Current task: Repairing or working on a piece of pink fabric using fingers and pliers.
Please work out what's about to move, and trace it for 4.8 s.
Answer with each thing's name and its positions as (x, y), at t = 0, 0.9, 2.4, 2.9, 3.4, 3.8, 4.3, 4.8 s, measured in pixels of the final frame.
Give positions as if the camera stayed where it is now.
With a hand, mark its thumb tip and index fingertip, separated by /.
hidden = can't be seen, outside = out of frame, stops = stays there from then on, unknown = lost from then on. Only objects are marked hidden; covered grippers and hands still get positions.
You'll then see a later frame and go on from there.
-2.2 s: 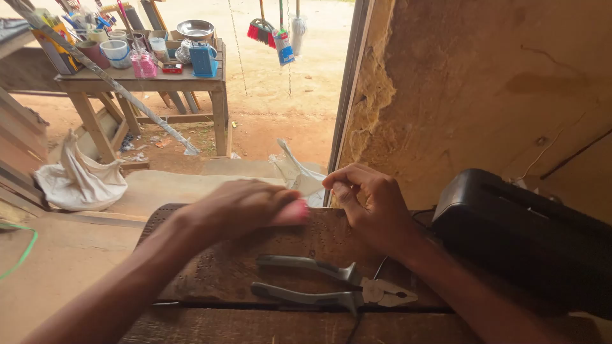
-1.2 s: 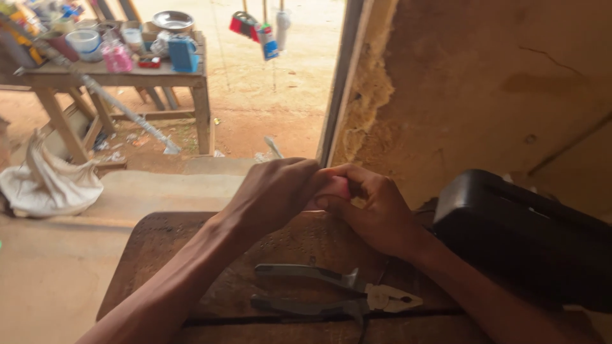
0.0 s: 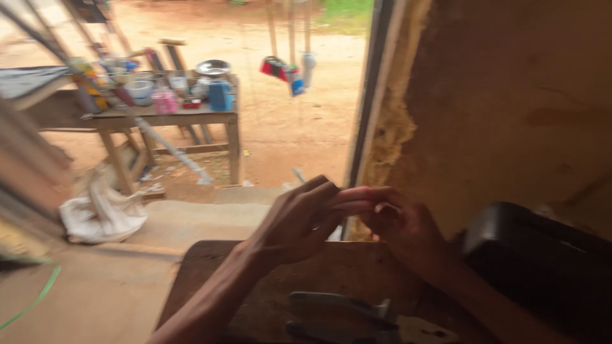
pink patterned cloth: (352, 201) (371, 205) (383, 238) (354, 189) (351, 181) (354, 182) (371, 196) (373, 208)
left hand: (340, 214)/(340, 205) (353, 209)/(345, 209) (382, 279)/(389, 261) (363, 203)/(365, 214) (355, 183)/(367, 196) (365, 200)/(367, 195) (379, 244)/(373, 209) (380, 260)/(352, 219)
right hand: (365, 214)/(356, 199) (372, 211)/(363, 199) (392, 206)/(375, 209) (373, 212)/(358, 228) (391, 194)/(367, 205) (386, 198)/(367, 196) (387, 205)/(370, 216) (387, 215)/(369, 224)

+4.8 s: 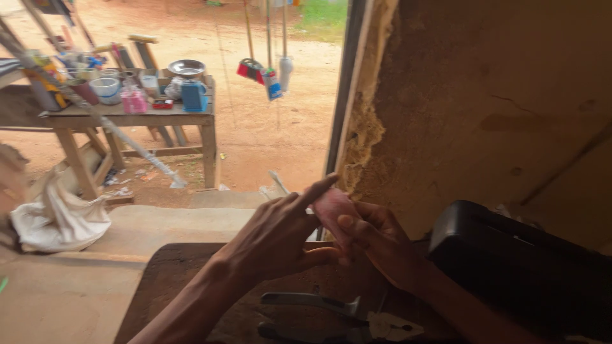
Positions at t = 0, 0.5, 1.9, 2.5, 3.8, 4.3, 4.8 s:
pink patterned cloth: (335, 210) (323, 207) (310, 195) (313, 203) (336, 206) (342, 206) (328, 220)
left hand: (341, 260)/(316, 221) (317, 218)/(326, 240) (322, 202)/(321, 198) (322, 203)/(320, 218) (329, 239)/(338, 213) (320, 217)/(325, 206) (313, 211)/(317, 203)
right hand: (347, 217)/(332, 226) (333, 219)/(316, 227) (338, 209)/(332, 208) (327, 216)/(324, 205) (340, 216)/(343, 177) (337, 218)/(340, 185) (335, 221)/(335, 213)

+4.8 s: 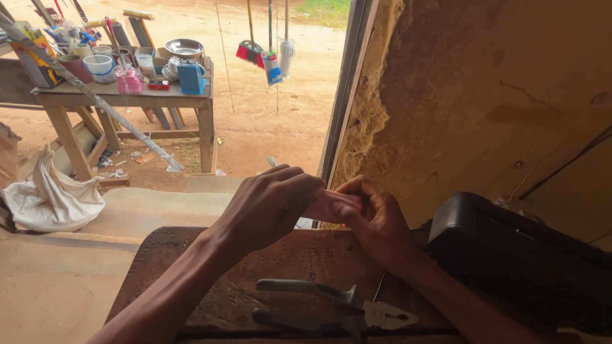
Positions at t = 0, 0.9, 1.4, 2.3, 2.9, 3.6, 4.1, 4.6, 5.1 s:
pink patterned cloth: (329, 204) (321, 206) (327, 202) (305, 244) (319, 242) (260, 236) (278, 222) (297, 209) (316, 195)
left hand: (314, 195)/(318, 187) (310, 183)/(302, 187) (316, 194)/(318, 188) (321, 201)/(322, 200) (310, 244)/(314, 219) (266, 234)/(263, 211) (263, 218)/(250, 228) (326, 219)/(314, 232) (311, 216)/(315, 182)
right hand: (337, 206)/(336, 198) (329, 211)/(323, 194) (340, 192)/(331, 188) (318, 231)/(316, 228) (324, 223)/(314, 219) (317, 226)/(309, 218) (316, 226)/(308, 218) (331, 203)/(320, 202) (328, 206)/(324, 188)

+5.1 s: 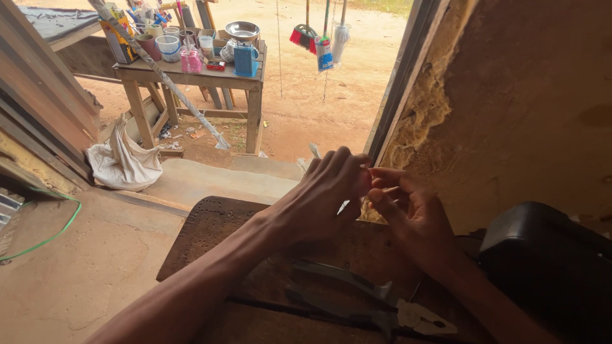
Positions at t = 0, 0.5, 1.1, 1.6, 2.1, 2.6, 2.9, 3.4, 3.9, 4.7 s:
pink patterned cloth: (364, 180) (370, 189) (380, 180) (381, 176) (380, 164) (373, 168) (382, 175) (392, 186) (319, 223) (341, 227)
left hand: (356, 201)/(364, 166) (369, 213)/(377, 163) (367, 191)/(379, 181) (368, 191)/(381, 169) (339, 136)/(365, 138) (362, 159)/(376, 167) (363, 159)/(379, 168) (347, 147)/(357, 152) (321, 134)/(330, 139) (356, 142)/(356, 155)
right hand: (375, 193)/(372, 174) (389, 192)/(386, 182) (389, 183)/(386, 176) (400, 179)/(388, 172) (416, 175)/(413, 157) (394, 178)/(398, 165) (403, 175)/(403, 162) (387, 198)/(399, 180) (349, 255)/(296, 244) (358, 250)/(316, 244)

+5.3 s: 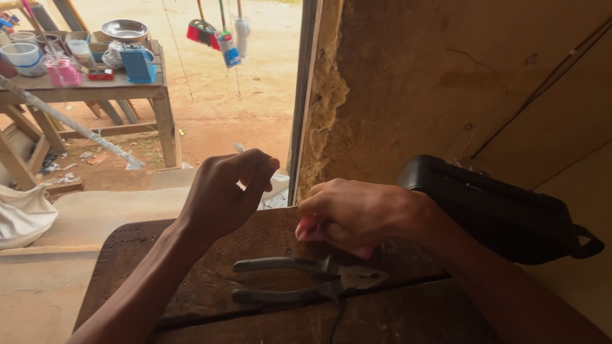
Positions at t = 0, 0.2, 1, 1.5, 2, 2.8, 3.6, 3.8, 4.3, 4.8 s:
pink patterned cloth: (314, 231) (305, 231) (287, 177) (279, 187) (273, 201) (263, 194) (261, 200) (263, 196) (271, 212) (270, 215)
left hand: (273, 165)/(273, 170) (273, 166)/(272, 173) (258, 151)/(259, 151) (249, 148)/(253, 152) (256, 157)/(260, 151) (246, 155)/(251, 153) (247, 159)/(252, 154) (250, 157)/(251, 140) (268, 169)/(272, 161) (267, 180)/(275, 168)
right hand: (322, 235)/(312, 229) (316, 232)/(301, 229) (310, 163)/(300, 160) (300, 171)/(292, 167) (293, 178)/(285, 167) (309, 173)/(288, 185) (305, 173)/(282, 188) (295, 184)/(289, 186) (285, 193)/(278, 183) (278, 319)/(257, 259)

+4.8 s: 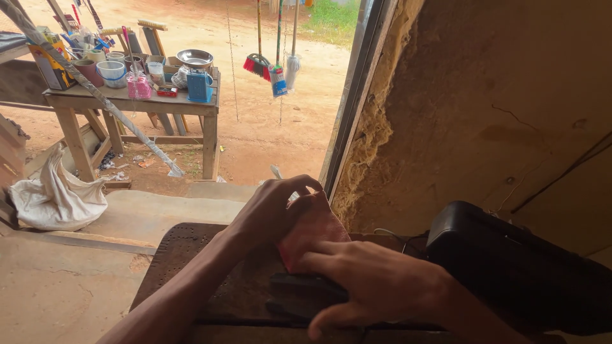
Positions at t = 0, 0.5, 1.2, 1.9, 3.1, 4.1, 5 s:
pink patterned cloth: (311, 232) (320, 235) (328, 244) (322, 250) (325, 251) (329, 260) (333, 264)
gray-handled pliers: (311, 298) (303, 323) (324, 318) stops
left hand: (313, 199)/(321, 189) (319, 200)/(326, 184) (321, 211)/(320, 208) (317, 203)/(315, 205) (326, 219)/(324, 209) (329, 233)/(329, 229) (326, 248)/(334, 240)
right hand: (316, 330)/(298, 270) outside/(270, 295) (336, 222)/(336, 208) (338, 236)/(336, 205) (338, 245)/(332, 232) (341, 248)/(338, 238) (373, 261)/(351, 250)

